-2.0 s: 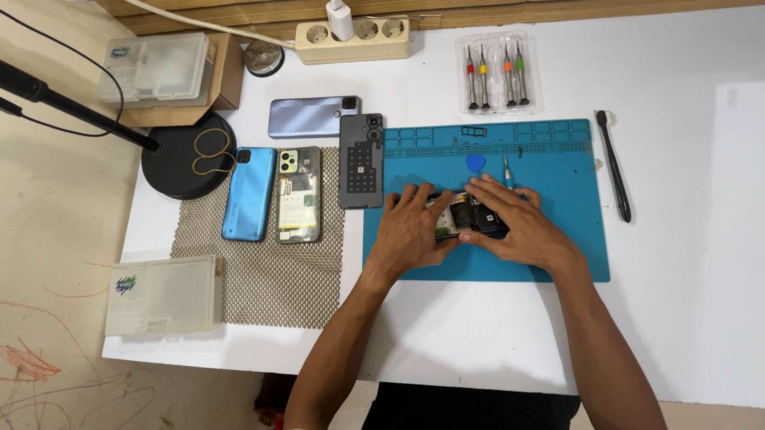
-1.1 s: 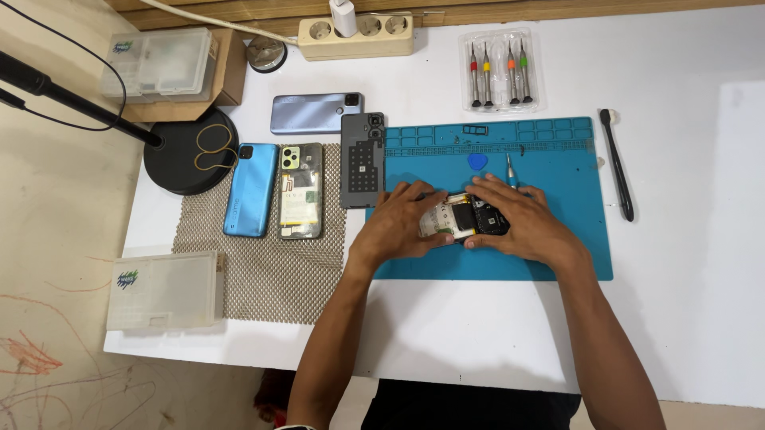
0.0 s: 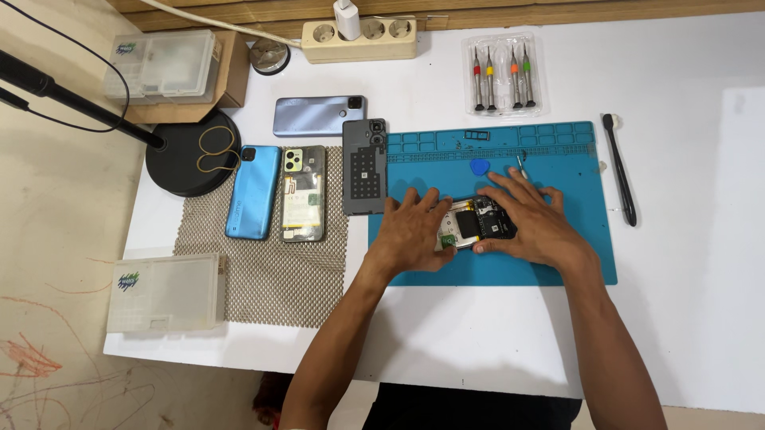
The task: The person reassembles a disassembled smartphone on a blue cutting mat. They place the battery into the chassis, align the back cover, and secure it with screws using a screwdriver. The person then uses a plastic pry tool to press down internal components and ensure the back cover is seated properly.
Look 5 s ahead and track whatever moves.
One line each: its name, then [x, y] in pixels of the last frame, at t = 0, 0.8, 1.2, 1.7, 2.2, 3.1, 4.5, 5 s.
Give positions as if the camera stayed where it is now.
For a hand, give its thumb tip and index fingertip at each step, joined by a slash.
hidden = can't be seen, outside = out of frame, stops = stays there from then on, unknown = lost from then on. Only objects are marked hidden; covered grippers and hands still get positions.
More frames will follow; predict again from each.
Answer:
black smartphone with exposed battery: [464, 223] [473, 219] [477, 213] [479, 209] [483, 214] [478, 202] [461, 216] [455, 210]
left hand: [448, 256]/[445, 201] [447, 234]/[446, 213] [478, 225]/[469, 204] [468, 205]/[466, 199] [471, 210]/[470, 205] [450, 190]/[460, 195] [471, 207]/[469, 194] [459, 194]/[463, 191]
right hand: [476, 260]/[481, 197] [487, 208]/[496, 197] [493, 205]/[504, 200] [506, 193]/[508, 189] [528, 185]/[512, 196] [517, 200]/[509, 226] [472, 229]/[471, 240] [452, 244]/[467, 260]

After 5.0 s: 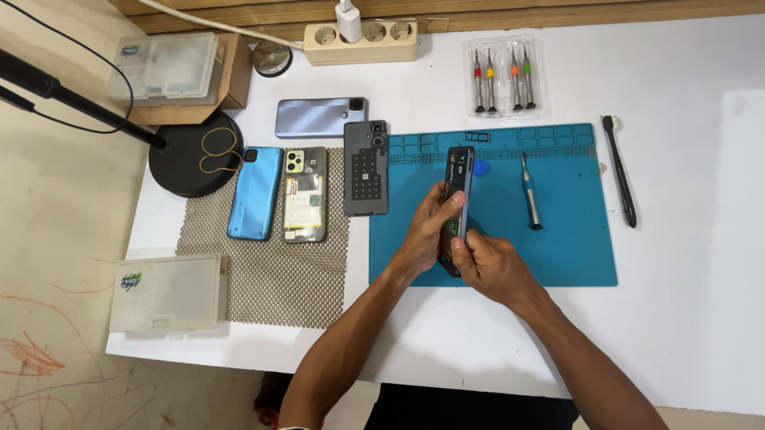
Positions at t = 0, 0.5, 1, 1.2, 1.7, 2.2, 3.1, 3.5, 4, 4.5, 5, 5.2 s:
black smartphone with exposed battery: [457, 210] [466, 215] [481, 221] [482, 223] [488, 215] [450, 196] [443, 193] [440, 203] [452, 208] [443, 213] [453, 179] [472, 172]
left hand: [460, 195]/[464, 191] [470, 207]/[477, 194] [476, 219]/[478, 193] [490, 231]/[486, 193] [501, 235]/[479, 181] [463, 199]/[458, 179] [444, 180]/[457, 181] [414, 173]/[467, 192] [419, 186]/[482, 198] [415, 192]/[472, 201] [462, 197]/[433, 163] [462, 200]/[437, 156]
right hand: [453, 244]/[468, 260] [476, 225]/[482, 246] [495, 212]/[496, 235] [500, 214]/[499, 237] [520, 200]/[510, 229] [456, 240]/[474, 260] [440, 256]/[468, 260] [446, 246]/[463, 222] [468, 236]/[480, 221] [451, 250]/[463, 238] [467, 225]/[472, 207] [484, 213]/[482, 205]

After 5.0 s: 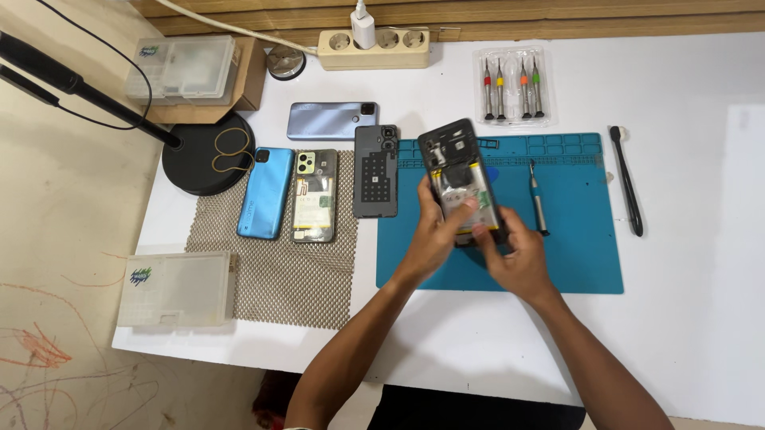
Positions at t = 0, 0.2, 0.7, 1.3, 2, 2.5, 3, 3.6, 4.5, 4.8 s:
black smartphone with exposed battery: [461, 184] [480, 177] [494, 182] [492, 184] [498, 190] [506, 194] [500, 192] [510, 194] [506, 191] [512, 193]
left hand: [470, 201]/[442, 167] [470, 205]/[446, 160] [477, 210]/[471, 172] [479, 213]/[474, 179] [497, 225]/[490, 192] [503, 228]/[497, 199] [504, 228]/[490, 195] [504, 226]/[500, 201] [496, 220]/[492, 186] [493, 219]/[490, 190]
right hand: [474, 229]/[479, 212] [491, 218]/[490, 210] [496, 213]/[496, 202] [497, 211]/[520, 192] [500, 211]/[493, 209] [507, 209]/[503, 216] [501, 211]/[500, 208] [508, 214]/[507, 214] [499, 205]/[508, 198] [502, 207]/[535, 181]

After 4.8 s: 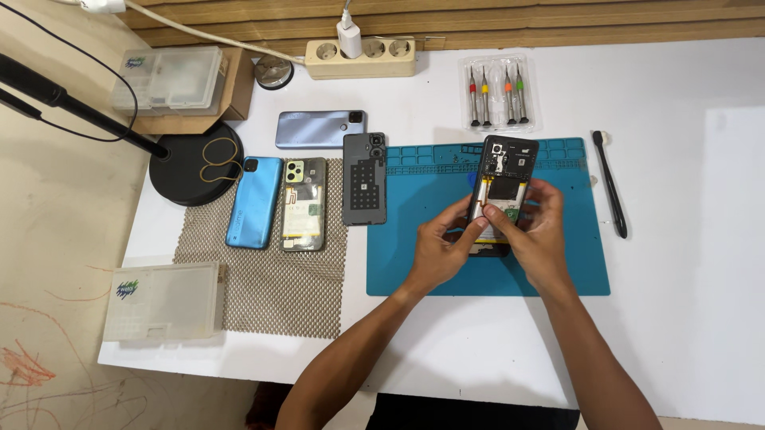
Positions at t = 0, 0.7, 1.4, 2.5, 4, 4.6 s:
black smartphone with exposed battery: [501, 196] [513, 203] [503, 201] [517, 209] [517, 210] [510, 211]
left hand: [483, 222]/[479, 193] [475, 219]/[483, 203] [482, 221]/[482, 206] [498, 236]/[496, 220] [506, 242]/[504, 228] [502, 239]/[492, 221]
right hand: [491, 209]/[523, 184] [533, 189]/[518, 186] [512, 201]/[546, 161] [522, 216]/[552, 170] [539, 208]/[550, 174] [511, 207]/[554, 156]

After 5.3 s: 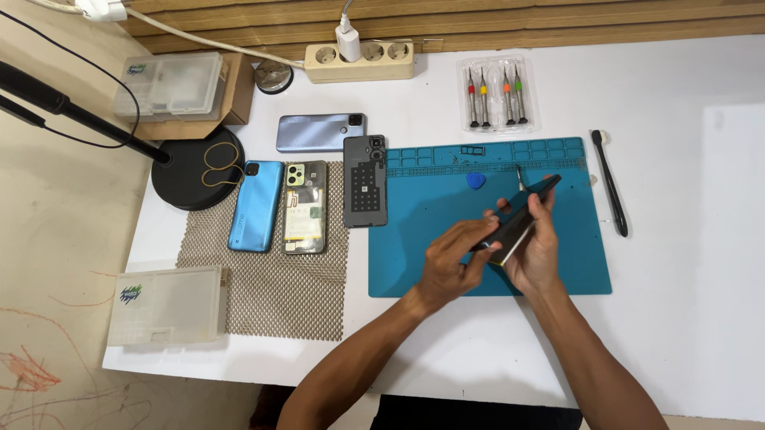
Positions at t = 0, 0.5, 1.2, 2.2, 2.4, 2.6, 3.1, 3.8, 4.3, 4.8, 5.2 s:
black smartphone with exposed battery: [515, 220] [517, 214] [487, 187] [489, 187] [485, 196] [479, 204] [427, 228] [402, 221] [417, 215] [453, 218] [454, 218]
blue and silver precision screwdriver: [522, 188] [522, 188] [522, 188] [522, 188] [522, 188] [522, 188] [522, 188] [522, 188] [522, 188] [522, 188] [525, 207]
left hand: [501, 247]/[498, 229] [502, 245]/[494, 224] [444, 205]/[446, 206] [457, 205]/[463, 194] [458, 212]/[463, 208] [458, 209]/[459, 199] [403, 187]/[438, 215] [366, 184]/[410, 207] [391, 170]/[419, 204] [502, 229]/[467, 186] [502, 247]/[467, 197]
right hand: [534, 196]/[539, 174] [544, 192]/[558, 173] [500, 210]/[543, 162] [494, 209]/[493, 189] [492, 213]/[488, 201] [486, 219]/[485, 212] [433, 271]/[437, 236] [420, 286]/[430, 256] [430, 280]/[437, 259] [569, 179]/[547, 194] [530, 192]/[542, 182]

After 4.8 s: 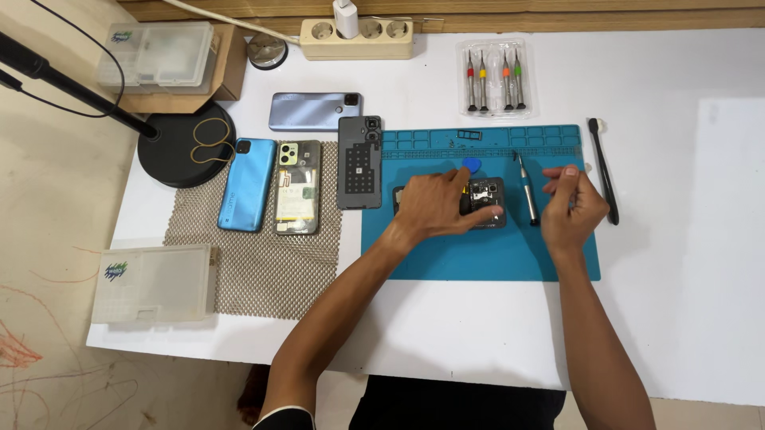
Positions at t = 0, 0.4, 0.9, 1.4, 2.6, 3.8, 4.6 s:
blue and silver precision screwdriver: [527, 190] [531, 184] [531, 188] [501, 195] [400, 120] [432, 119] [450, 129]
left hand: [500, 215]/[466, 171] [498, 234]/[465, 182] [501, 228]/[474, 173] [492, 221]/[509, 214] [423, 149]/[415, 115] [448, 147]/[419, 108] [460, 157]/[430, 119]
right hand: [569, 168]/[546, 182] [529, 180]/[541, 170] [524, 180]/[539, 171] [505, 187]/[518, 175] [492, 139]/[505, 138] [483, 181]/[488, 166] [484, 184]/[496, 159]

